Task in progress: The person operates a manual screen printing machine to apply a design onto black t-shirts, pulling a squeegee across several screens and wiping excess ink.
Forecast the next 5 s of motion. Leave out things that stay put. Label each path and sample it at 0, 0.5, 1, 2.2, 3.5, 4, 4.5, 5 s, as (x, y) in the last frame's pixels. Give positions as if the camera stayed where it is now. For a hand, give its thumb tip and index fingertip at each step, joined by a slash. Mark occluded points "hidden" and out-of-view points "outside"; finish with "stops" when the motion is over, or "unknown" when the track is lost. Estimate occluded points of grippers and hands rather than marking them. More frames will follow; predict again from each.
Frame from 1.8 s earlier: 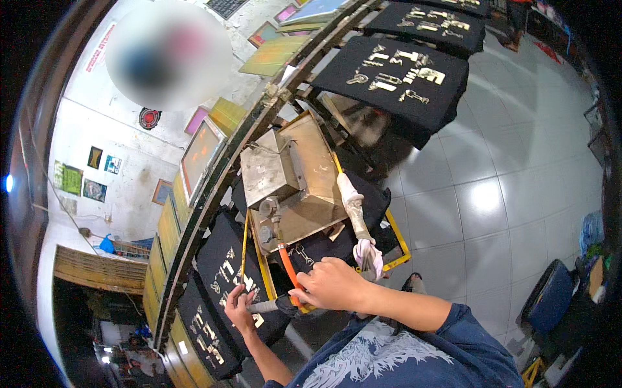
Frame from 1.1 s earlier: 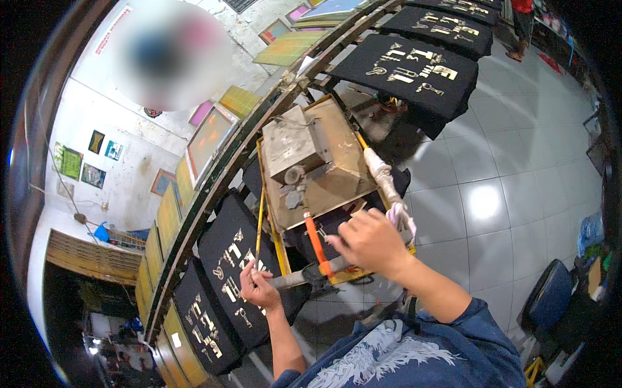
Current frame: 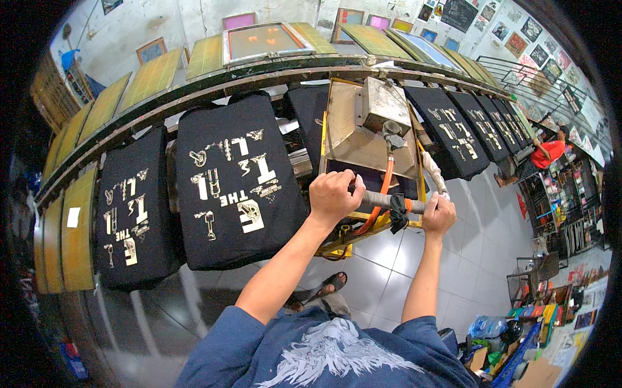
yellow-framed metal flash dryer cart: (374, 145) (373, 146) (371, 142) (384, 150) (343, 111) (372, 157) (398, 139) (385, 133)
left hand: (358, 178)/(350, 185) (355, 175)/(345, 182) (357, 175)/(349, 181) (357, 176)/(348, 181) (305, 119)/(289, 104) (279, 155)/(266, 156) (327, 178)/(322, 184) (339, 180)/(334, 188)
right hand: (435, 194)/(432, 204) (407, 165)/(418, 157) (391, 146)/(398, 134) (439, 191)/(439, 192) (465, 201)/(459, 187) (400, 204)/(397, 201) (423, 204)/(423, 210) (430, 206)/(432, 217)

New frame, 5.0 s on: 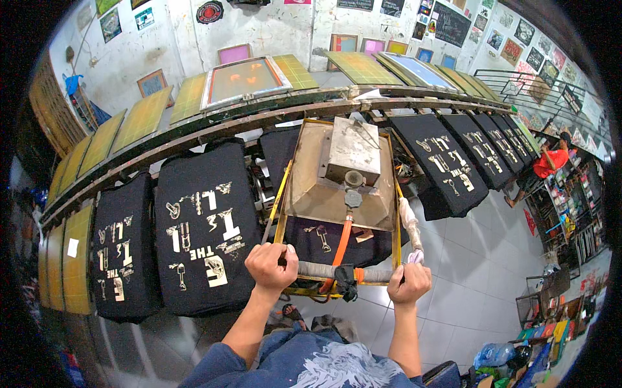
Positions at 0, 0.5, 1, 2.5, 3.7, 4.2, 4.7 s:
yellow-framed metal flash dryer cart: (345, 189) (348, 194) (344, 192) (301, 188) (307, 194) (310, 185) (311, 185)
left hand: (288, 246)/(284, 255) (281, 244)/(278, 252) (284, 241)/(281, 250) (241, 283)/(240, 298) (254, 282)/(257, 294) (260, 280)/(260, 293) (254, 279)/(254, 294)
right hand: (400, 266)/(403, 277) (369, 241)/(379, 222) (351, 209)/(352, 190) (347, 251)/(359, 255) (347, 240)/(342, 217) (312, 220)/(312, 215) (298, 212)/(297, 206)

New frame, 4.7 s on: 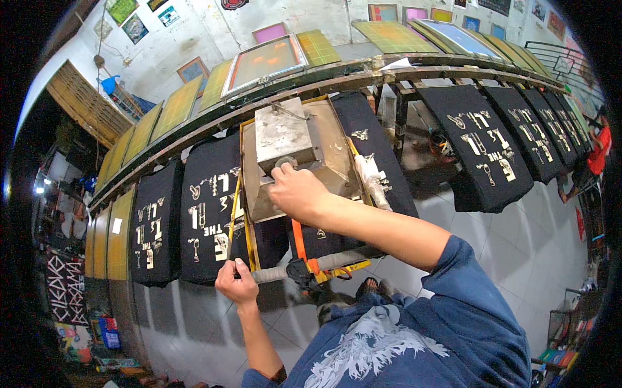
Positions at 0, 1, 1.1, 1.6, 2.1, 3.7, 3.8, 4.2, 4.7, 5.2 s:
yellow-framed metal flash dryer cart: (299, 170) (305, 172) (304, 170) (307, 177) (315, 171) (316, 171) (317, 170) (314, 170) (314, 170) (323, 173)
left hand: (238, 258)/(239, 271) (233, 257)/(236, 272) (232, 258)/(236, 274) (235, 275)/(240, 288) (247, 275)/(253, 287) (246, 270)/(252, 278) (246, 270)/(252, 278) (245, 270)/(250, 277) (246, 270)/(251, 277) (244, 265)/(250, 273)
right hand: (282, 197)/(282, 192) (334, 273)/(361, 251) (334, 273)/(365, 255) (345, 290)/(372, 272) (356, 279)/(384, 260) (351, 269)/(379, 250) (351, 269)/(380, 250) (351, 270)/(377, 248) (351, 269)/(377, 248) (346, 272)/(378, 249)

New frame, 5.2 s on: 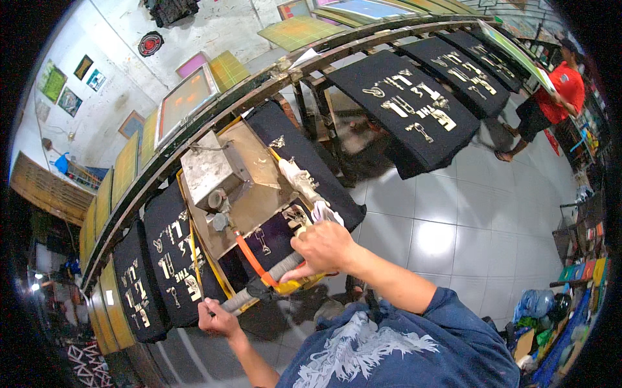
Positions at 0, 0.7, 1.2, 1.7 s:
yellow-framed metal flash dryer cart: (238, 196) (257, 251) (289, 238) (299, 217)
left hand: (205, 298)/(215, 304) (219, 309)/(223, 318) (318, 328)/(310, 335) (359, 301)/(338, 311)
right hand: (286, 280)/(313, 249) (311, 320)/(342, 307) (406, 268)/(423, 267) (414, 223)/(423, 219)

